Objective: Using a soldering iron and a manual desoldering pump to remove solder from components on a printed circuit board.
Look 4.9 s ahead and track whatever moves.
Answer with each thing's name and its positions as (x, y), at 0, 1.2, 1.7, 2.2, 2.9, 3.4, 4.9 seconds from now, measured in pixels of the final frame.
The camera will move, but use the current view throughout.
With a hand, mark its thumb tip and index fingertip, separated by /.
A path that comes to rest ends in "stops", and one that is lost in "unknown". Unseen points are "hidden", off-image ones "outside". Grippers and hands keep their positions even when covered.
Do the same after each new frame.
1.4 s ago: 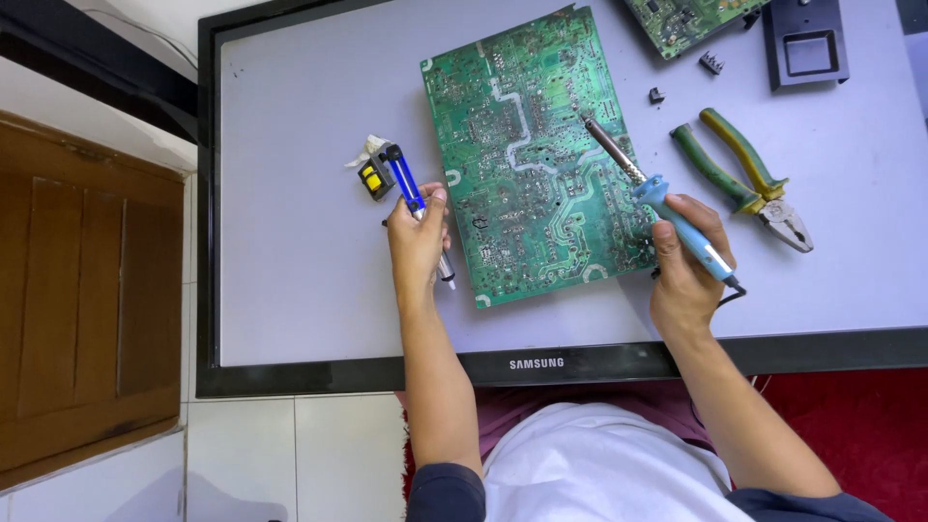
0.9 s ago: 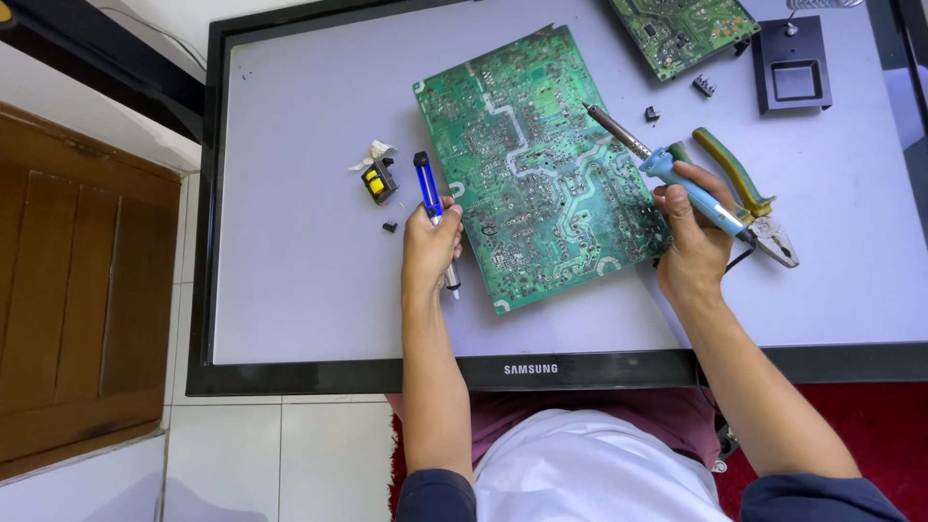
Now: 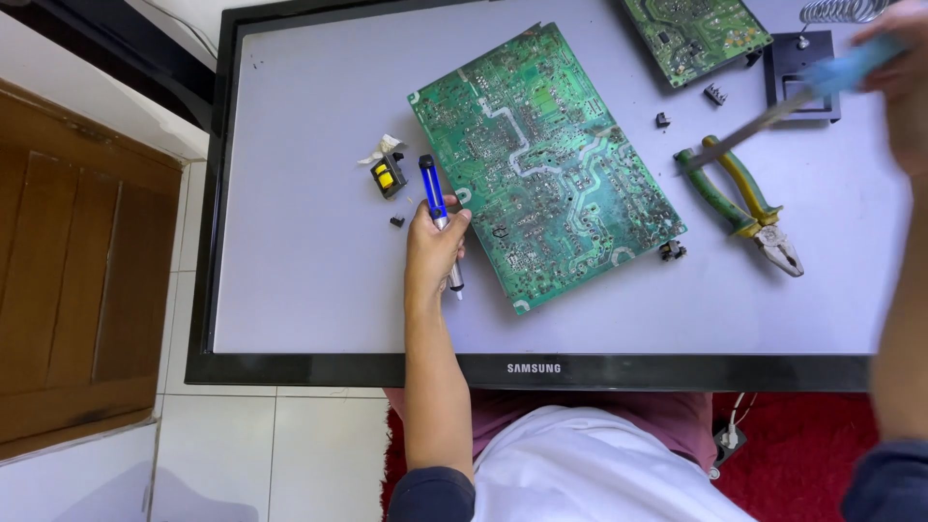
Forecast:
light blue soldering iron: (826, 78) (583, 156) (554, 150) (643, 174) (638, 184) (630, 178) (672, 190)
blue and silver desoldering pump: (441, 223) (444, 220) (415, 209) (449, 209) (460, 218) (467, 209) (496, 203)
left hand: (464, 215)/(454, 204) (469, 207)/(453, 200) (433, 193)/(422, 192) (428, 220)/(463, 208) (424, 216)/(475, 234) (468, 208)/(485, 211) (493, 200)/(507, 200)
right hand: (851, 24)/(811, 28) (569, 150)/(578, 162) (539, 159)/(575, 174) (638, 155)/(638, 165) (634, 176)/(633, 177) (625, 173)/(622, 177) (687, 161)/(695, 175)

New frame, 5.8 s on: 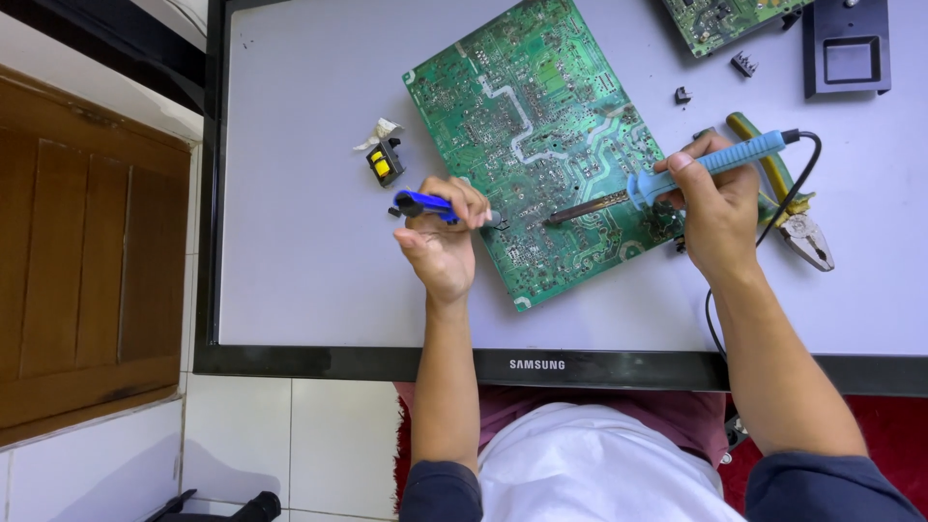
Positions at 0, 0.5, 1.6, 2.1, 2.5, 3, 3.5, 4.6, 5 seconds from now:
light blue soldering iron: (660, 183) (647, 185) (561, 164) (661, 204) (666, 213) (689, 224) (697, 215) (600, 113) (541, 121)
blue and silver desoldering pump: (445, 210) (457, 195) (432, 209) (461, 200) (481, 205) (482, 207) (506, 204) (461, 201) (436, 208)
left hand: (404, 234)/(463, 222) (450, 191)/(474, 191) (411, 203)/(444, 202) (446, 197)/(471, 196) (466, 199)/(489, 199) (470, 204)/(493, 204) (522, 213)/(523, 195) (459, 199)/(483, 208) (421, 205)/(443, 210)
right hand: (676, 154)/(678, 171) (650, 154)/(656, 179) (522, 155)/(549, 173) (658, 181)/(665, 198) (668, 206)/(663, 204) (695, 214)/(689, 213) (711, 195)/(703, 202) (598, 92)/(609, 69) (528, 114)/(540, 73)

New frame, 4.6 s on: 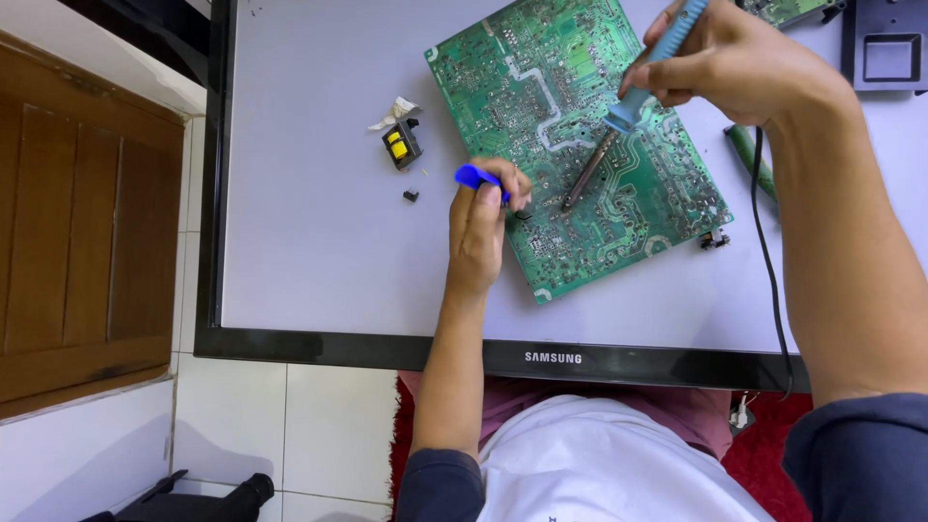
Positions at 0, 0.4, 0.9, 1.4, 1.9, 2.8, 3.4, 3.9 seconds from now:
light blue soldering iron: (634, 100) (575, 105) (593, 102) (678, 155) (702, 173) (669, 178) (666, 176) (631, 185)
blue and silver desoldering pump: (492, 187) (463, 194) stops
left hand: (491, 185)/(514, 196) (448, 190)/(470, 195) (446, 194)/(470, 198) (448, 192)/(472, 196) stops
right hand: (634, 78)/(647, 53) (562, 98)/(577, 55) (577, 92)/(601, 68) (680, 143)/(726, 113) (734, 156)/(757, 156) (686, 164)/(736, 144) (669, 164)/(728, 138) (613, 183)/(647, 157)

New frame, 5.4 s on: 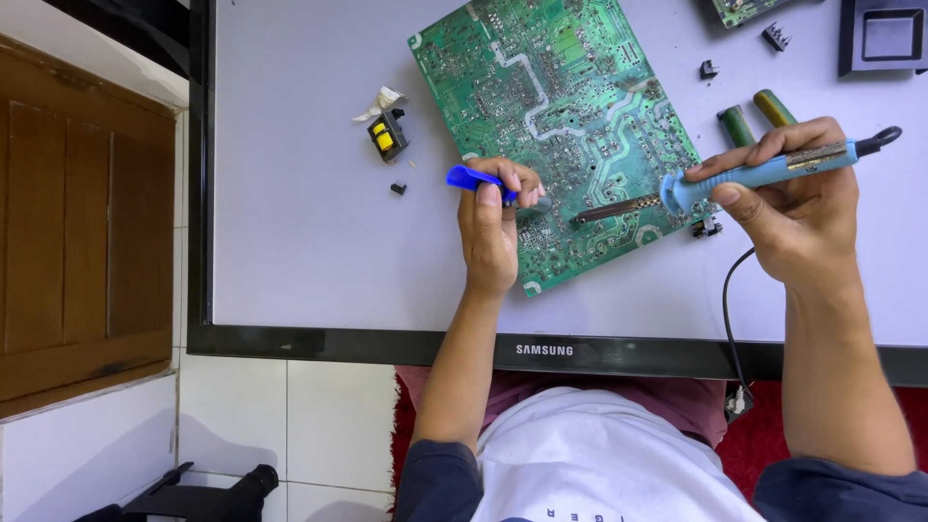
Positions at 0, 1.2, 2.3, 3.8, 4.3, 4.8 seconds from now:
light blue soldering iron: (700, 187) (678, 159) (613, 132) (719, 190) (668, 123) (616, 79)
blue and silver desoldering pump: (497, 188) (459, 213) (457, 187) (516, 184) (443, 200) (451, 201)
left hand: (491, 187)/(515, 191) (414, 224)/(481, 235) (449, 182)/(470, 182) (535, 194)/(541, 177) (420, 214)/(464, 203) (436, 203)/(474, 212)
right hand: (718, 190)/(763, 159) (694, 147)/(740, 122) (591, 141)/(629, 106) (732, 192)/(777, 167) (682, 104)/(725, 61) (607, 56)/(626, 21)

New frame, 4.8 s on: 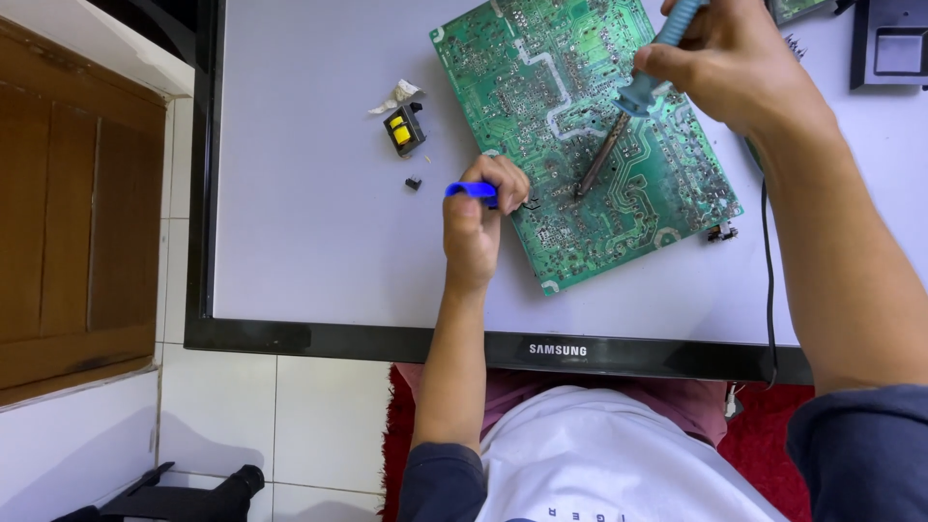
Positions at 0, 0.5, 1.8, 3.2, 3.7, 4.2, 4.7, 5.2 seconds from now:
light blue soldering iron: (645, 80) (615, 84) (596, 78) (716, 161) (703, 161) (671, 126) (707, 197) (737, 173)
blue and silver desoldering pump: (486, 194) (470, 185) (466, 184) (465, 184) (466, 183) (467, 186) (497, 188) (522, 189)
left hand: (474, 195)/(505, 207) (461, 180)/(485, 190) (451, 179)/(477, 187) (450, 179)/(475, 187) (452, 178)/(477, 186) (452, 181)/(478, 187) (482, 181)/(507, 190) (515, 183)/(537, 192)
right hand: (639, 56)/(659, 22) (598, 54)/(639, 55) (586, 57)/outside (738, 143)/(785, 133) (712, 134)/(781, 131) (660, 111)/(725, 89) (729, 196)/(785, 177) (775, 153)/(812, 159)

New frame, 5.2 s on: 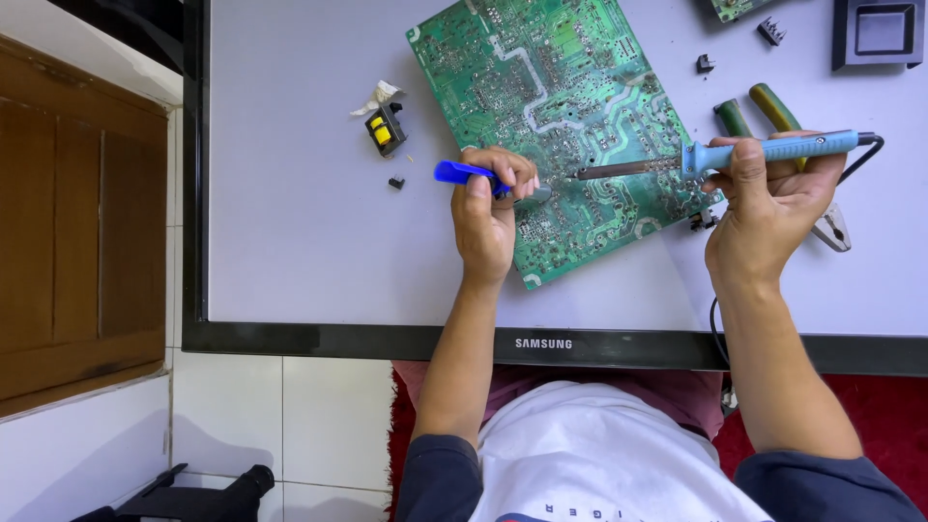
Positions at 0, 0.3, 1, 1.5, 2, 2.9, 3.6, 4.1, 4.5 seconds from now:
light blue soldering iron: (713, 158) (718, 159) (688, 162) (674, 157) (645, 141) (682, 155) (714, 158) (685, 172) (681, 172)
blue and silver desoldering pump: (490, 181) (502, 179) (447, 180) (450, 179) (449, 166) (485, 177) (528, 174) (452, 165) (446, 169)
left hand: (482, 176)/(507, 184) (496, 176)/(519, 184) (445, 188)/(464, 178) (437, 173)/(467, 189) (441, 163)/(469, 167) (475, 172)/(499, 178) (562, 183)/(553, 170) (475, 157)/(467, 151) (468, 160)/(460, 154)
right hand: (749, 136)/(788, 141) (750, 137)/(796, 142) (712, 138)/(758, 136) (694, 137)/(750, 123) (639, 148)/(683, 108) (704, 139)/(745, 132) (743, 139)/(790, 136) (707, 158)/(758, 151) (703, 159)/(756, 151)

